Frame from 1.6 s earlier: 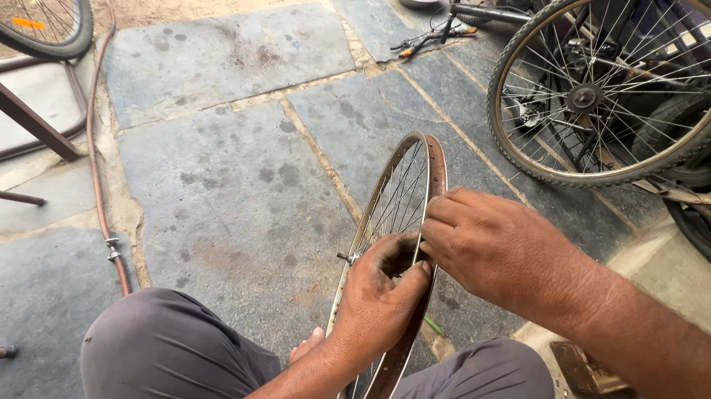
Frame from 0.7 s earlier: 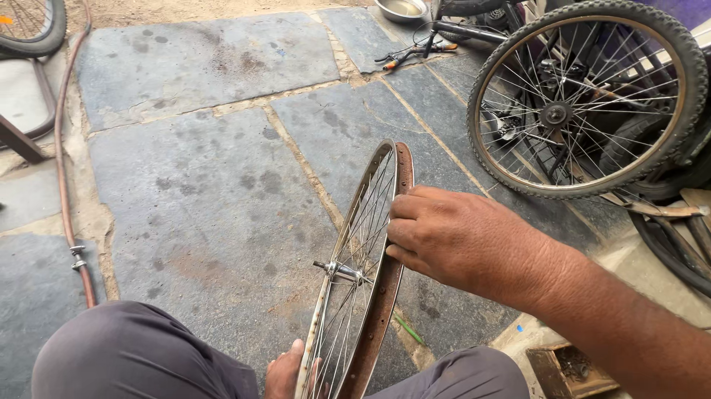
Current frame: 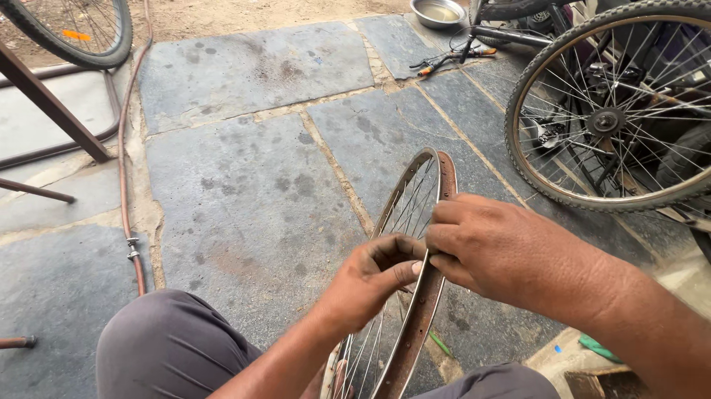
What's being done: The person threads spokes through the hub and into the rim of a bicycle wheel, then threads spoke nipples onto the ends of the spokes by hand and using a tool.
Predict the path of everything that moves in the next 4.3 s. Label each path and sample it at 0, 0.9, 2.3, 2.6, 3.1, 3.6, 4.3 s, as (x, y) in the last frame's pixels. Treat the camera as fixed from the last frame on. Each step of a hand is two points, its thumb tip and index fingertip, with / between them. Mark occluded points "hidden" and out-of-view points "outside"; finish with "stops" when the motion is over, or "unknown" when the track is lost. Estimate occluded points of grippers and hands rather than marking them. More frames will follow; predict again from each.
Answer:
rusty spoked bicycle wheel without tire: (391, 286) (386, 275) (405, 267) (369, 258) (342, 266) (338, 266) (369, 262)
small round metal spoke wrench: hidden hidden hidden hidden hidden outside (450, 281)
left hand: (421, 268)/(426, 258) (415, 254)/(428, 245) (400, 256)/(414, 239) (351, 242)/(358, 237) (358, 336)/(357, 346) (347, 341)/(360, 367) (348, 253)/(354, 248)
right hand: (433, 268)/(436, 251) (419, 264)/(420, 242) (441, 261)/(439, 229) (580, 339)/(585, 321) outside outside (434, 290)/(449, 280)

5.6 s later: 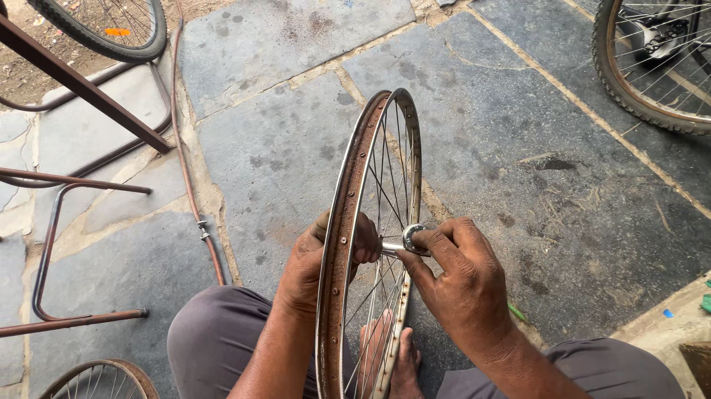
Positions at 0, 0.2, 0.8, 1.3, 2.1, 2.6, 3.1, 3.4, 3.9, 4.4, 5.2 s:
rusty spoked bicycle wheel without tire: (372, 246) (369, 246) (358, 245) (362, 248) (361, 250) (361, 254) (369, 254) (376, 256) (370, 260) (372, 265) (354, 265)
small round metal spoke wrench: (417, 239) (410, 239) (356, 246) (347, 241) (343, 253) (350, 246) (357, 244) (366, 253) (373, 255) (381, 258) hidden
left hand: (346, 242)/(355, 245) (341, 239)/(354, 246) (313, 230)/(316, 218) (320, 230)/(320, 210) (321, 230)/(322, 211) (327, 233)/(328, 215) (335, 236)/(334, 216) (343, 236)/(341, 213) (344, 238)/(343, 214) (355, 237)/(358, 212) (320, 234)/(345, 214)
right hand: (400, 258)/(416, 242) (390, 259)/(407, 243) (346, 267)/(361, 251) (351, 262)/(349, 236) (341, 229)/(333, 230) (354, 254)/(350, 245) (350, 260)/(365, 229) (335, 249)/(342, 227) (346, 246)/(369, 238) (348, 246)/(364, 224) (351, 253)/(373, 227)

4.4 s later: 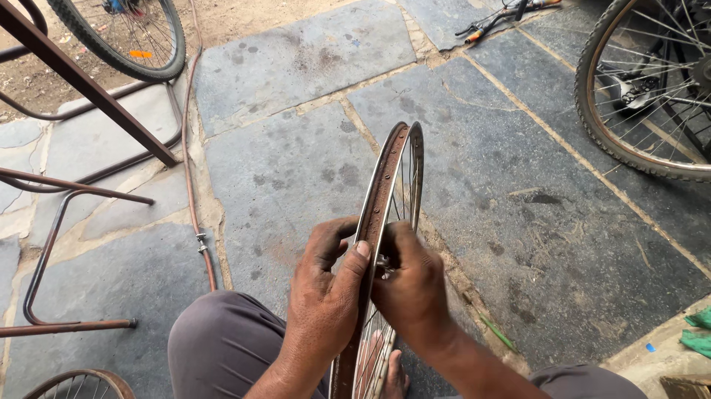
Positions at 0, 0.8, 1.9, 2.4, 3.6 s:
rusty spoked bicycle wheel without tire: (378, 269) (363, 266) (374, 262) (364, 272) (382, 276)
small round metal spoke wrench: (383, 267) hidden (377, 250) hidden hidden
left hand: (364, 243)/(366, 224) (336, 238)/(356, 223) (360, 239)/(355, 218) (349, 246)/(347, 225) (346, 364)/(348, 370)
right hand: (355, 254)/(369, 235) (358, 260)/(377, 239) (365, 269)/(379, 259) (363, 249)/(346, 246) (373, 249)/(368, 252)

